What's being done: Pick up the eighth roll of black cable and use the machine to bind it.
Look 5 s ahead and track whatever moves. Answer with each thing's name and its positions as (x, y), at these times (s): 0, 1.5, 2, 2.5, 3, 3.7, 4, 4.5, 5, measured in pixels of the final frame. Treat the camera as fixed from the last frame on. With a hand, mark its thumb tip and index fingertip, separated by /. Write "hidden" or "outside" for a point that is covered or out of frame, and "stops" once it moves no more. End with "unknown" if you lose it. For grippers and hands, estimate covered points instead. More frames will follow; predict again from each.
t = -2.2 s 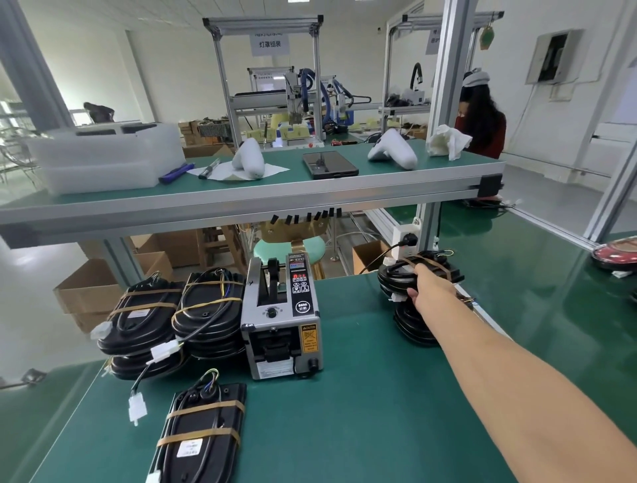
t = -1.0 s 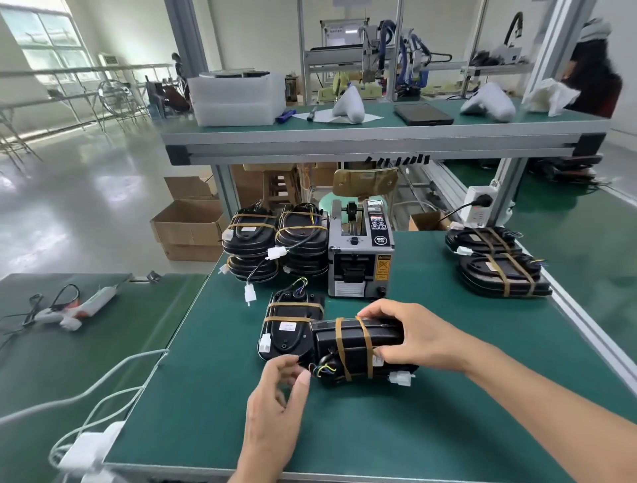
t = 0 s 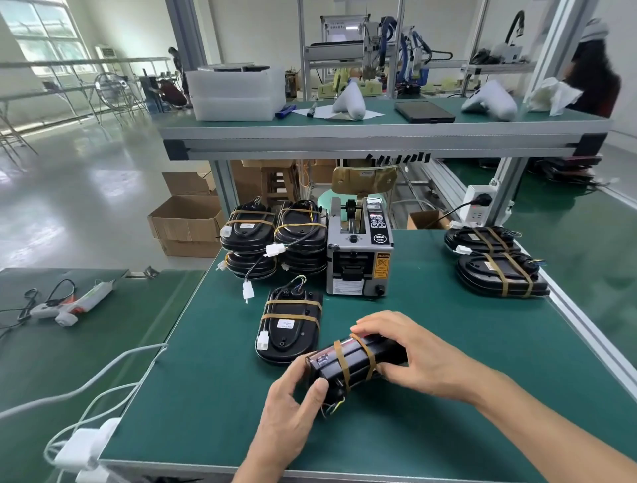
black oval unit with cable and rubber bands: (353, 362) (356, 366) (354, 365) (344, 372) (353, 364) stops
right hand: (383, 367)/(354, 334) (354, 266)/(363, 268) (350, 264)/(356, 267) (341, 360)/(341, 363) (337, 368)/(335, 372) (335, 371)/(336, 382) stops

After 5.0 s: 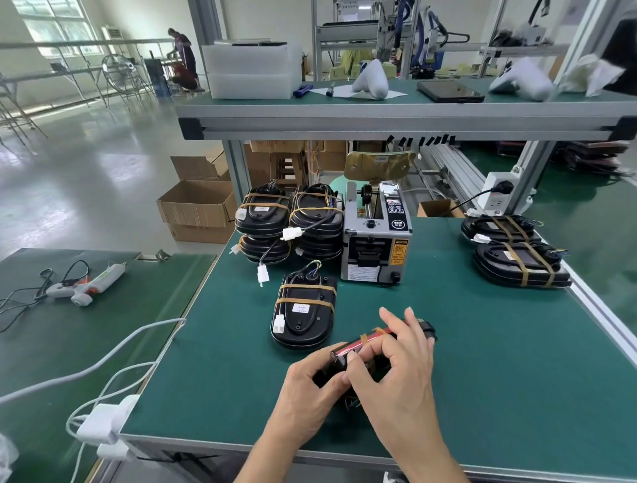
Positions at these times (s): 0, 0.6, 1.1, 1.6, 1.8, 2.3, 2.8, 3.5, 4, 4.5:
small piece of black tape: hidden hidden hidden hidden hidden hidden (409, 279) (414, 320) stops
right hand: (352, 356)/(360, 368) (359, 353)/(370, 346) (382, 266)/(381, 268) (375, 255)/(379, 254) (372, 253)/(377, 253) (368, 249)/(380, 254) (413, 280)/(412, 287) (414, 326)/(413, 329) (412, 328)/(411, 332) (410, 326)/(412, 326)

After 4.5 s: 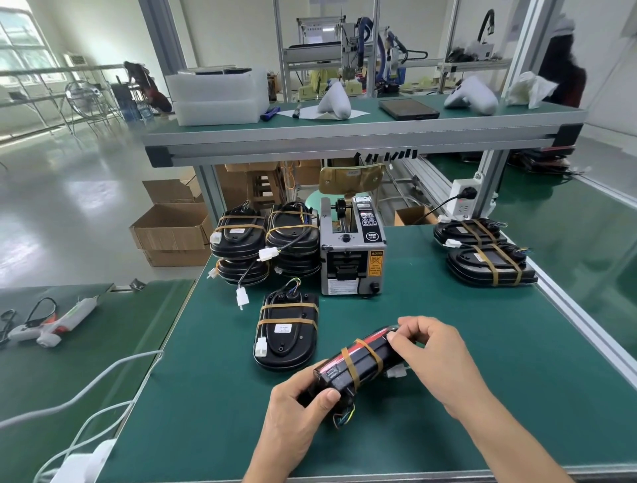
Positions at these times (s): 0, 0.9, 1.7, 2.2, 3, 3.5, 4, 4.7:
black oval unit with cable and rubber bands: (360, 362) (362, 362) (361, 360) (356, 351) (344, 365) stops
left hand: (342, 381)/(338, 358) (342, 381)/(338, 357) (344, 388)/(338, 358) (348, 400)/(337, 354) (349, 405)/(337, 375) (350, 402)/(337, 370) (351, 401)/(338, 366) (350, 399)/(337, 376)
right hand: (390, 337)/(392, 336) (386, 336)/(399, 308) (389, 320)/(382, 319) (352, 323)/(374, 291) (364, 274)/(355, 278) (353, 267)/(349, 266) (350, 262)/(349, 265) (368, 283)/(367, 290)

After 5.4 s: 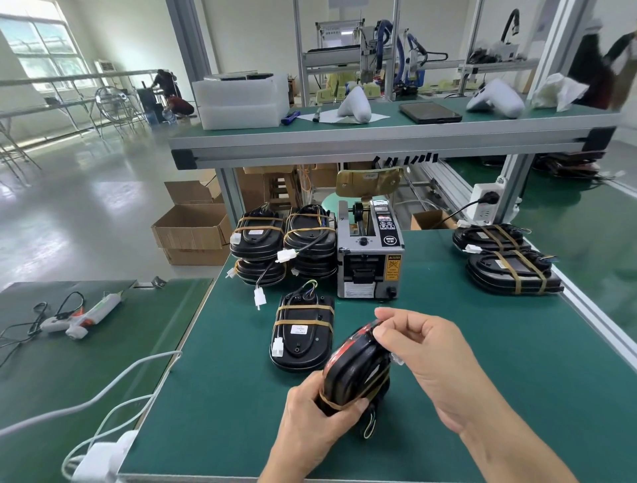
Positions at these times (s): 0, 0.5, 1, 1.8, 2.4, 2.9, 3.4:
black oval unit with cable and rubber bands: (357, 370) (357, 370) (357, 371) (357, 370) (356, 372) (361, 359) (370, 355)
left hand: (363, 402)/(351, 384) (363, 401)/(350, 383) (363, 402)/(349, 380) (362, 402)/(350, 379) (364, 403)/(354, 374) (361, 402)/(348, 354) (358, 403)/(353, 368)
right hand: (374, 335)/(374, 342) (376, 335)/(376, 341) (373, 335)/(374, 335) (371, 333)/(374, 312) (376, 323)/(358, 325) (329, 355)/(328, 331) (310, 390)/(314, 360)

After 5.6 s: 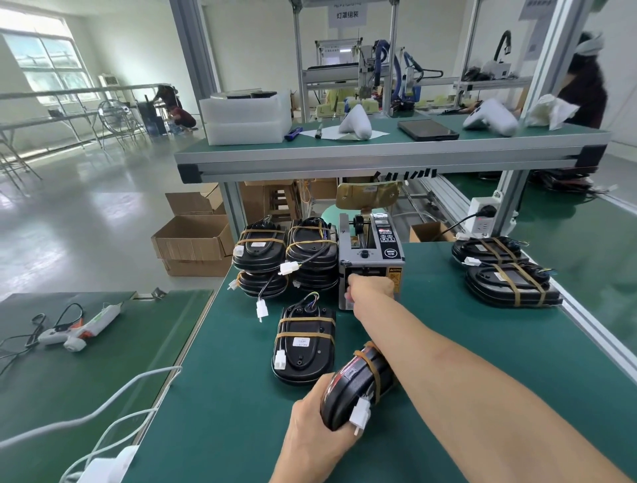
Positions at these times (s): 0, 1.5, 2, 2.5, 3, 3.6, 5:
small piece of black tape: hidden hidden hidden (365, 375) hidden hidden (376, 366)
right hand: (348, 278)/(357, 278) (358, 375)/(379, 405) (359, 382)/(373, 409) (369, 383)/(391, 352) (372, 372)/(386, 348) (369, 373)/(377, 347) (384, 362)/(383, 340)

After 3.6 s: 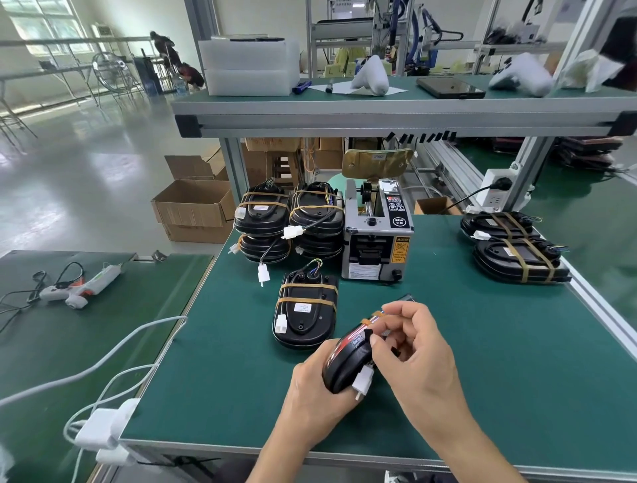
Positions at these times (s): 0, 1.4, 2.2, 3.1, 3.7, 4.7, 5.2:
small piece of black tape: hidden (381, 333) (360, 287) (353, 290) (354, 291) (354, 279) (350, 282)
left hand: (366, 371)/(355, 349) (366, 373)/(356, 351) (366, 374)/(354, 344) (336, 290)/(334, 276) (325, 282)/(329, 284) (355, 276)/(336, 289) (354, 294)/(331, 297)
right hand: (373, 340)/(383, 315) (389, 329)/(388, 308) (375, 284)/(361, 279) (341, 292)/(349, 277) (339, 297)/(349, 280) (357, 277)/(348, 281) (353, 279)/(353, 283)

